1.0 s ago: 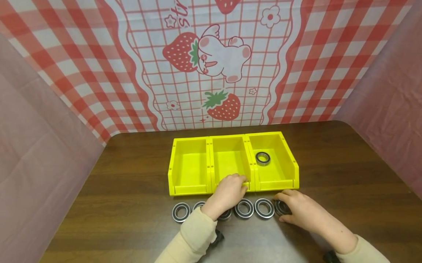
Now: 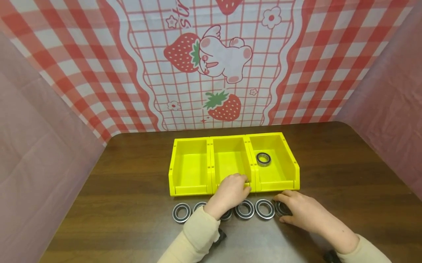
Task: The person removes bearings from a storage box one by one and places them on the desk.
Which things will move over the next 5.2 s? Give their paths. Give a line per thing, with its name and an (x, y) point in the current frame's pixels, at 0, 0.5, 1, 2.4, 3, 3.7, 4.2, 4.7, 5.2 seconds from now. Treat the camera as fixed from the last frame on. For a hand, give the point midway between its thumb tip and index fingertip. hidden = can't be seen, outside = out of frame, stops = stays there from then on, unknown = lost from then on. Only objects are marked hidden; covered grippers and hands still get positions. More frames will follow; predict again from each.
metal ball bearing with black seal: (264, 159) (264, 159) (264, 159) (264, 159) (263, 158) (263, 160) (265, 163) (266, 165) (268, 168)
left hand: (252, 184) (254, 172) stops
right hand: (279, 209) (280, 209) (278, 207) (264, 156) (262, 158) (263, 160) (265, 164) stops

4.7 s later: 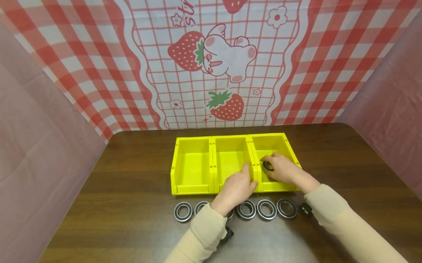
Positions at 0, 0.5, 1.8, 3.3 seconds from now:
metal ball bearing with black seal: (268, 166) (271, 169) (276, 186) (260, 235)
right hand: (267, 165) (268, 167) (272, 187) (259, 236)

